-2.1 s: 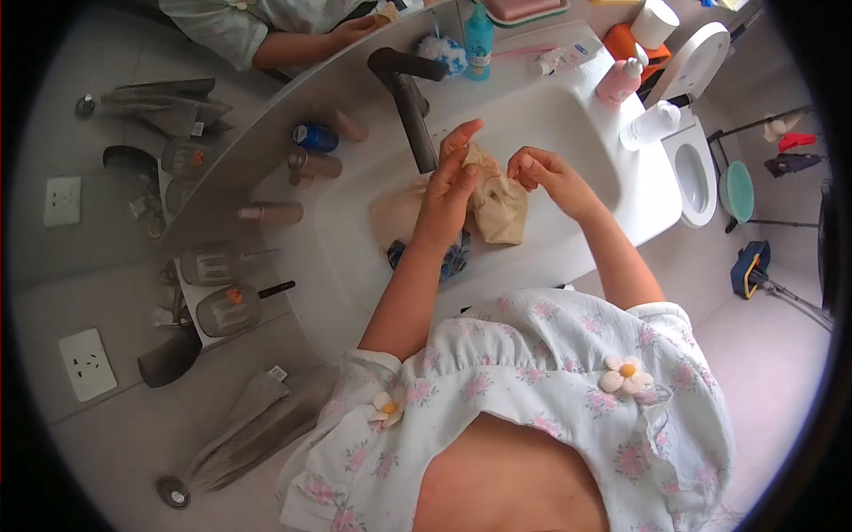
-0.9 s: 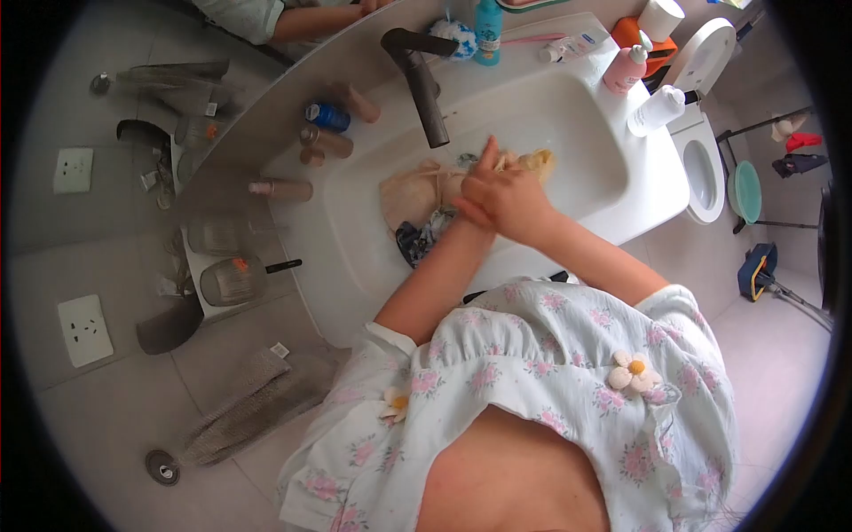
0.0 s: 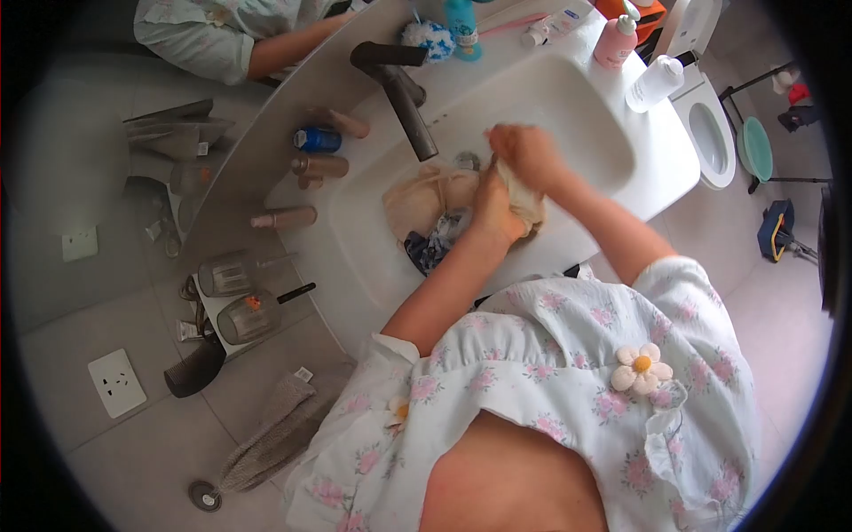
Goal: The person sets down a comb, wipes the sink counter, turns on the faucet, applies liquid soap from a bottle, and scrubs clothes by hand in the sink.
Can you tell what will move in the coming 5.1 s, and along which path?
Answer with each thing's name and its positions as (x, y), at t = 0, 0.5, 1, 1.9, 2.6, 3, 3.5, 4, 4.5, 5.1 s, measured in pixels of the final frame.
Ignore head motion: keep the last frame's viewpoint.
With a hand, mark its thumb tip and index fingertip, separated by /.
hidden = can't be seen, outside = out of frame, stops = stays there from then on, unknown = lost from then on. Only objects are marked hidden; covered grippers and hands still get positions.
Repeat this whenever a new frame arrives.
tan underwear: (524, 199) (561, 156) (546, 167) (512, 186) (515, 149) (535, 150) (514, 157) (505, 149) (494, 158) (476, 197)
left hand: (501, 159)/(519, 154) (472, 159)/(490, 154) (469, 164)/(492, 158) (478, 158)/(506, 156) (475, 165)/(501, 160) (476, 167)/(499, 159) (472, 166)/(493, 161) (469, 168)/(495, 170) (452, 146)/(476, 143) (495, 167)/(511, 160)
right hand: (493, 144)/(495, 144) (460, 157)/(468, 159) (435, 184)/(443, 166) (473, 184)/(469, 177) (479, 188)/(479, 182) (480, 156)/(483, 151) (476, 164)/(482, 163) (478, 180)/(479, 177) (512, 112)/(511, 134) (478, 181)/(481, 176)

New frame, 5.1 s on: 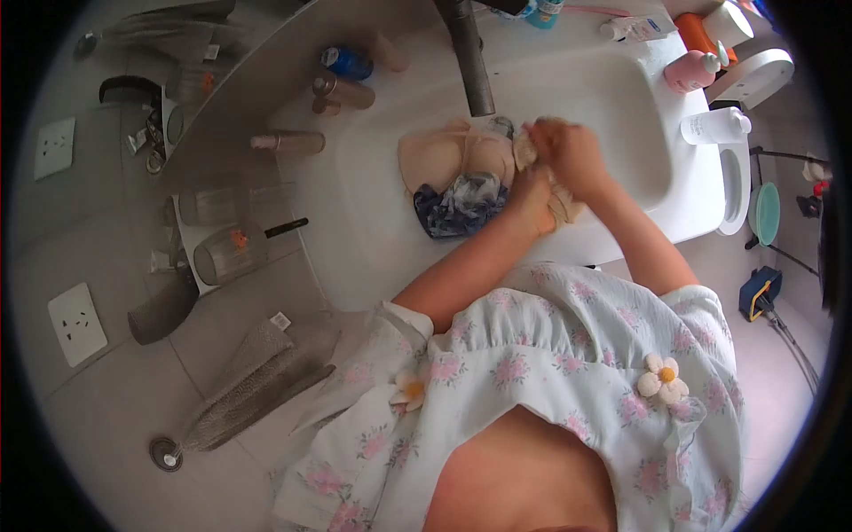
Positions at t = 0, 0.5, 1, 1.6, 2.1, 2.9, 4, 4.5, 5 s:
tan underwear: (554, 194) (490, 160) (504, 113) (504, 113) (544, 117) (498, 151) (521, 121) (543, 165) (543, 165)
peach bra: (450, 156) (450, 156) (450, 156) (450, 156) (450, 156) (497, 132) (495, 129) (529, 123) (522, 118)
blue patterned underwear: (458, 206) (458, 206) (458, 206) (473, 175) (535, 172) hidden (516, 169) (484, 171) (453, 173)
left hand: (538, 148)/(555, 146) (463, 155)/(447, 142) (529, 160)/(518, 131) (492, 175)/(492, 139) (525, 193)/(523, 155) (491, 133)/(488, 131) (500, 152)/(488, 135) (507, 170)/(507, 125) (519, 182)/(523, 145)
right hand: (520, 158)/(524, 153) (561, 58)/(561, 53) (475, 6)/outside (529, 97)/(522, 55) (530, 150)/(527, 114) (527, 190)/(508, 159) (554, 140)/(550, 111) (604, 162)/(610, 113) (721, 37)/(735, 34)

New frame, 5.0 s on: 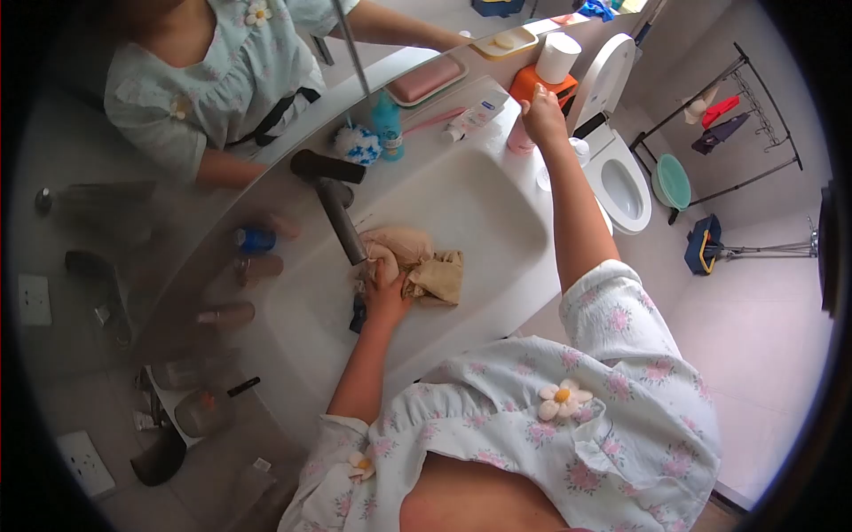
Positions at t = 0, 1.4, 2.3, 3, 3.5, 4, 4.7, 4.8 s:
tan underwear: (437, 278) (437, 278) (437, 278) (437, 278) (418, 272) (406, 260) (374, 290) (374, 290)
peach bra: (394, 249) (374, 263) (374, 263) (374, 263) (374, 263) (393, 299) hidden hidden
pink pump soap bottle: (524, 130) (447, 303) (466, 282) (466, 258) (495, 273) (466, 295) (413, 306) (407, 305)
left hand: (408, 300)/(401, 270) (405, 322)/(433, 304) (424, 290)/(460, 288) (446, 268)/(461, 259) (458, 285)/(441, 262) (380, 261)/(373, 246) (432, 337)/(429, 309) (439, 339)/(438, 307)
right hand: (524, 99)/(538, 85) (366, 289)/(380, 277) (417, 245)/(416, 240) (428, 263)/(440, 220) (472, 271)/(471, 210) (442, 300)/(428, 244) (381, 311)/(352, 278) (377, 306)/(348, 274)

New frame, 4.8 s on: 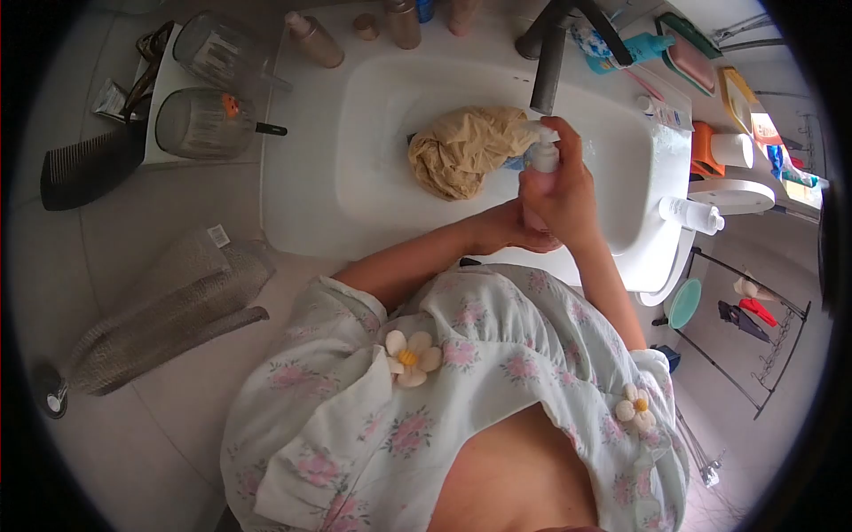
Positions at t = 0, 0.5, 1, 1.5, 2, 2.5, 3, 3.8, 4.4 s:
tan underwear: (463, 150) (463, 150) (463, 150) (463, 150) (430, 169) (418, 176) (497, 187) (546, 140) (527, 143)
peach bra: hidden hidden hidden hidden (477, 125) (477, 125) (498, 121) (537, 112) (537, 112)
blue patterned underwear: (514, 162) (514, 162) (514, 162) (514, 162) (514, 162) (514, 162) (509, 145) (570, 152) (570, 152)
pink pump soap bottle: (538, 194) (548, 190) (583, 187) (650, 182) (672, 154) (685, 159) stops
left hand: (553, 252)/(565, 222) (566, 245)/(574, 219) (593, 242)/(595, 225) (575, 215)/(585, 170) (408, 147)/(412, 137) (394, 164)/(395, 146) (502, 139)/(508, 149) (542, 126)/(540, 127) (555, 142)/(560, 137)
right hand: (539, 172)/(548, 120) (540, 170)/(556, 127) (581, 163)/(597, 129) (642, 177)/(672, 162) (677, 143)/(697, 148) (577, 176)/(591, 150) (513, 152)/(514, 148) (579, 139)/(572, 128) (540, 144)/(564, 127)

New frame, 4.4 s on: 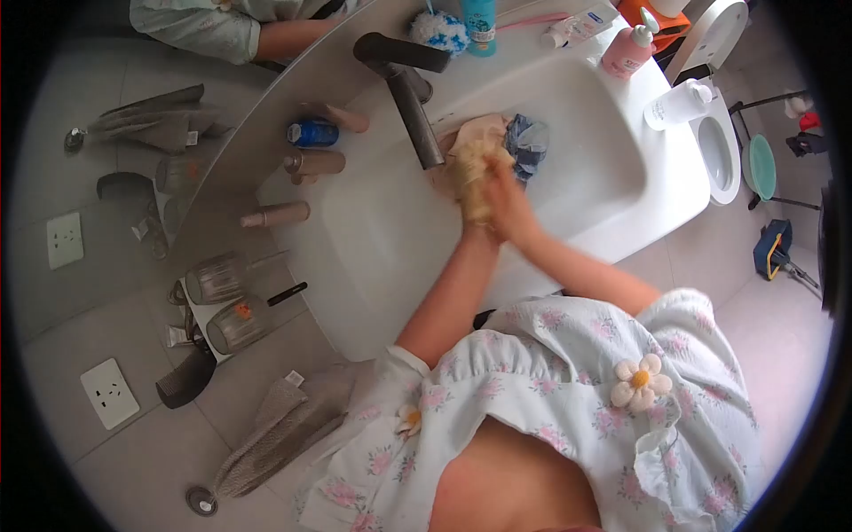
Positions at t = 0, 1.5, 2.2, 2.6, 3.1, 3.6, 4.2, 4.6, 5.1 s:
tan underwear: (474, 178) (489, 193) (504, 174) (494, 166) (495, 176) (504, 162) (490, 174) (493, 165) (480, 190)
left hand: (480, 169)/(490, 155) (491, 180)/(501, 164) (498, 169)/(511, 153) (491, 170)/(511, 153) (491, 171)/(513, 156) (499, 161)/(523, 149) (490, 171)/(505, 157) (489, 165)/(511, 145) (486, 169)/(511, 153)
right hand: (473, 179)/(483, 145) (476, 168)/(479, 160) (494, 146)/(489, 141) (485, 151)/(502, 137) (495, 167)/(496, 150) (488, 160)/(495, 151) (489, 151)/(486, 131) (494, 155)/(495, 147) (489, 153)/(501, 141)

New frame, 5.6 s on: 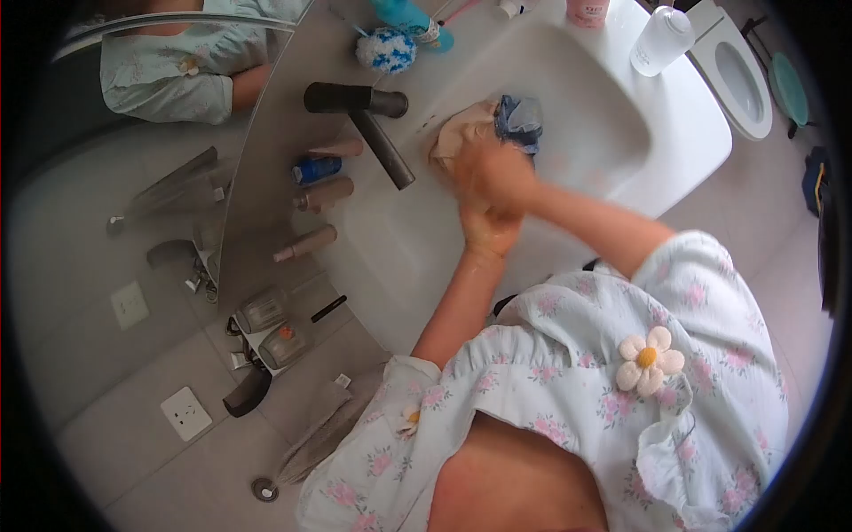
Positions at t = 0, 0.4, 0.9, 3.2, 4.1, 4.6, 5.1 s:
tan underwear: (477, 178) (503, 196) (460, 161) (424, 240) (427, 211) (384, 257) (422, 233)
left hand: (465, 173)/(488, 148) (486, 183)/(503, 165) (479, 203)/(476, 178) (399, 243)/(411, 225) (428, 234)/(405, 217) (361, 240)/(379, 228) (387, 246)/(413, 225)
right hand: (467, 168)/(468, 157) (494, 125)/(497, 111) (449, 143)/(431, 120) (402, 226)/(405, 213) (463, 209)/(441, 190) (397, 297)/(373, 281) (437, 216)/(418, 198)

